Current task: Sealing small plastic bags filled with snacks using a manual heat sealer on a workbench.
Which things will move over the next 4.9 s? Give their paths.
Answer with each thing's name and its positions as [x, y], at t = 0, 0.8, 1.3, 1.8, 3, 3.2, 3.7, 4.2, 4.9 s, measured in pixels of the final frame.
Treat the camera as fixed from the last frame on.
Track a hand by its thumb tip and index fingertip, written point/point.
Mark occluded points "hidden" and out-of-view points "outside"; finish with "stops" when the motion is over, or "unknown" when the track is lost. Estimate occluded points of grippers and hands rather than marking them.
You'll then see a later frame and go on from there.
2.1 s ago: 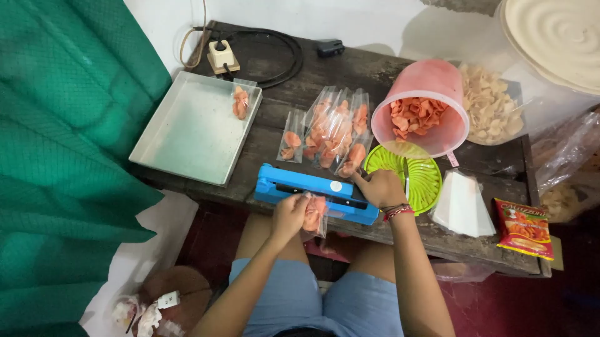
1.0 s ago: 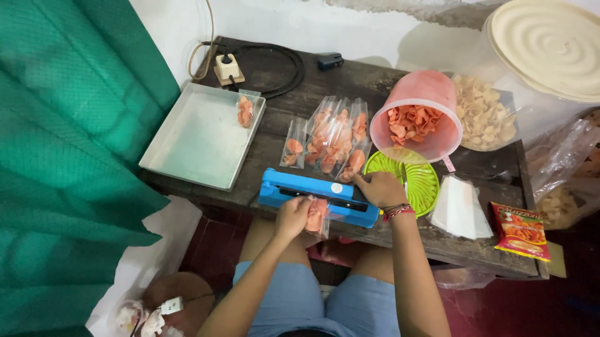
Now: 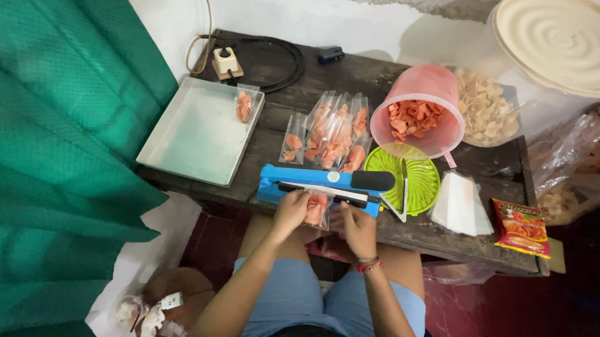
small clear bag of orange snacks: [317, 210] [317, 212] [319, 219] [326, 227] [326, 230] [326, 230] [331, 228] stops
left hand: [310, 192]/[313, 198] [309, 192]/[314, 194] [312, 202]/[317, 207] [333, 226]/[320, 224] [339, 224]/[322, 223] [327, 215]/[325, 215] [326, 215]/[324, 218] [334, 214]/[336, 212] [330, 216]/[339, 200]
right hand: [340, 203]/[333, 217] [331, 197]/[328, 197] [325, 221]/[354, 191] [352, 211]/[350, 213] [335, 222]/[335, 209] [334, 233]/[329, 215] [340, 216]/[341, 214] [341, 222]/[341, 218] [353, 213]/[353, 209]

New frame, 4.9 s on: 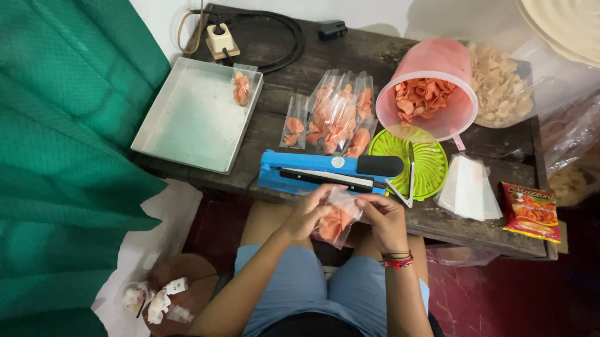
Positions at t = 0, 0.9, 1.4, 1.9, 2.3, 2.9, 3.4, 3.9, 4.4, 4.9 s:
small clear bag of orange snacks: [336, 219] [339, 220] [338, 221] [346, 215] [342, 209] [335, 203] stops
left hand: [335, 203]/[344, 187] [348, 216]/[345, 204] [346, 218]/[344, 207] [348, 218]/[343, 203] [337, 211]/[334, 203] [334, 206]/[328, 204] stops
right hand: [358, 200]/[358, 196] [355, 203]/[357, 201] [352, 208]/[356, 209] [370, 199]/[369, 202] [402, 184]/[421, 175] [376, 147]/[371, 144] [374, 156]/[367, 158] [373, 158]/[368, 162] stops

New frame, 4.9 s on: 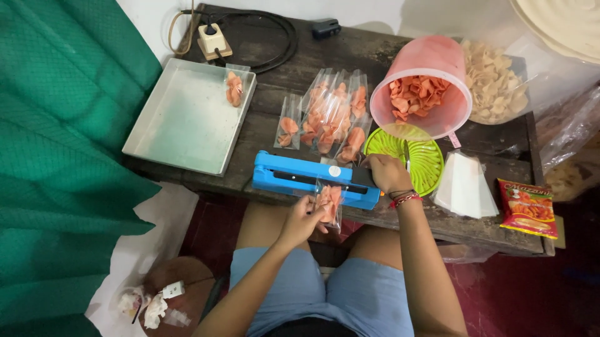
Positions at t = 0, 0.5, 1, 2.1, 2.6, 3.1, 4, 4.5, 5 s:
small clear bag of orange snacks: [328, 205] [329, 204] [334, 210] [350, 225] [351, 230] [344, 224] [339, 233] [340, 231] [343, 226]
left hand: [328, 207]/[321, 206] [326, 207]/[321, 206] [329, 214]/[324, 210] [343, 239]/[339, 224] [344, 241]/[340, 229] [334, 235]/[330, 220] stops
right hand: [370, 157]/[362, 165] [368, 156]/[365, 165] [419, 137]/[392, 129] [354, 207]/[359, 205] [347, 211]/[352, 206] [351, 206]/[353, 200] [351, 215]/[353, 213] [352, 217]/[355, 217] [391, 201]/[356, 202]

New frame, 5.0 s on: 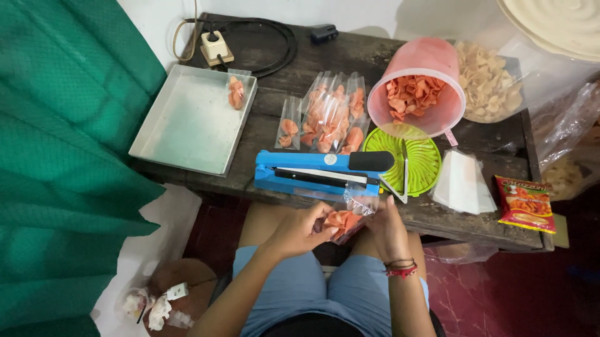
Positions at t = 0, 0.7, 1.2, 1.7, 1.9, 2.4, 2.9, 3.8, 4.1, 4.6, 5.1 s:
small clear bag of orange snacks: [345, 219] [342, 224] [345, 225] [342, 225] [343, 225] [342, 218] [336, 219] [341, 215] [342, 217] [341, 218] [335, 210]
left hand: [334, 230]/[330, 215] [337, 233]/[336, 219] [338, 234]/[335, 218] [335, 233]/[334, 218] [337, 234]/[334, 218] [333, 228]/[329, 213] [327, 226]/[325, 214] [334, 225]/[332, 213] [336, 225]/[331, 213] [339, 208]/[342, 202] [331, 201]/[331, 191]
right hand: [391, 195]/[357, 196] [356, 226]/[349, 203] [355, 212]/[364, 189] [355, 210]/[356, 206] [354, 210]/[356, 205] [410, 202]/[367, 185] [365, 208]/[408, 196] [355, 199]/[361, 194] [356, 202]/[356, 199] [352, 201]/[353, 195] [358, 197]/[356, 196]

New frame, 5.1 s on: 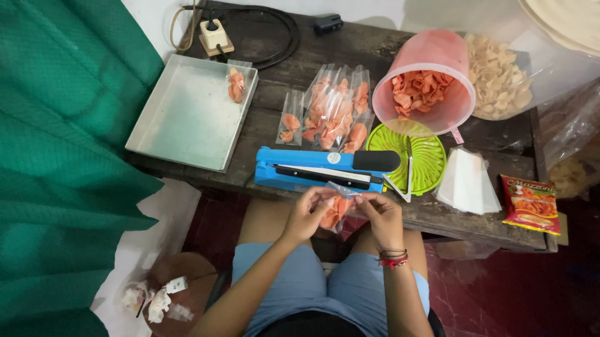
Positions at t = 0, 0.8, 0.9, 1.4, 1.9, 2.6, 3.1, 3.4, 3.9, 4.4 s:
small clear bag of orange snacks: [337, 210] [330, 198] stops
left hand: [332, 200]/[332, 191] [329, 185]/[328, 183] [326, 184]/[325, 182] [327, 186]/[322, 185] [325, 186]/[323, 185] stops
right hand: [360, 197]/[358, 196] [360, 137]/[370, 147] [362, 144]/[368, 153] [367, 156]/[365, 161] [370, 153]/[367, 162] [371, 157]/[369, 166] [371, 157]/[367, 167] [370, 156]/[367, 168] [371, 156]/[369, 169] [376, 141]/[374, 137]

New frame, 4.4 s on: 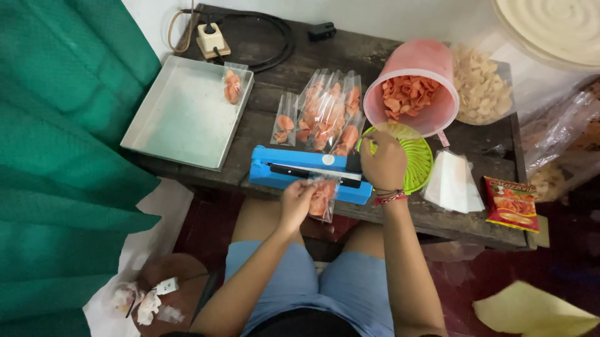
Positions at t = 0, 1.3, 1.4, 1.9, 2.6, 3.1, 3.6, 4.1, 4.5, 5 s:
small clear bag of orange snacks: [322, 198] [336, 219] [320, 202] [226, 85] [231, 78] stops
small clear bag of orange snacks: [285, 123] [285, 123] [285, 123] [285, 123] [285, 123] [285, 123] [283, 125] [281, 101] [350, 169] [358, 197]
left hand: [315, 185]/[315, 185] [337, 209]/[336, 202] [318, 196]/[318, 190] [217, 73]/[213, 75] [237, 93]/[221, 73] [229, 79]/[210, 57] [281, 113]/[278, 117] [273, 92]/[271, 91] [344, 170]/[341, 171] [348, 179]/[347, 178]
right hand: [366, 140]/[364, 136] [337, 198]/[339, 196] [343, 201]/[352, 181] [396, 198]/[396, 187] [343, 195]/[345, 191] [364, 185]/[370, 176] [368, 194]/[369, 185] [364, 200]/[364, 195] [378, 176]/[384, 157] [377, 178]/[376, 174]

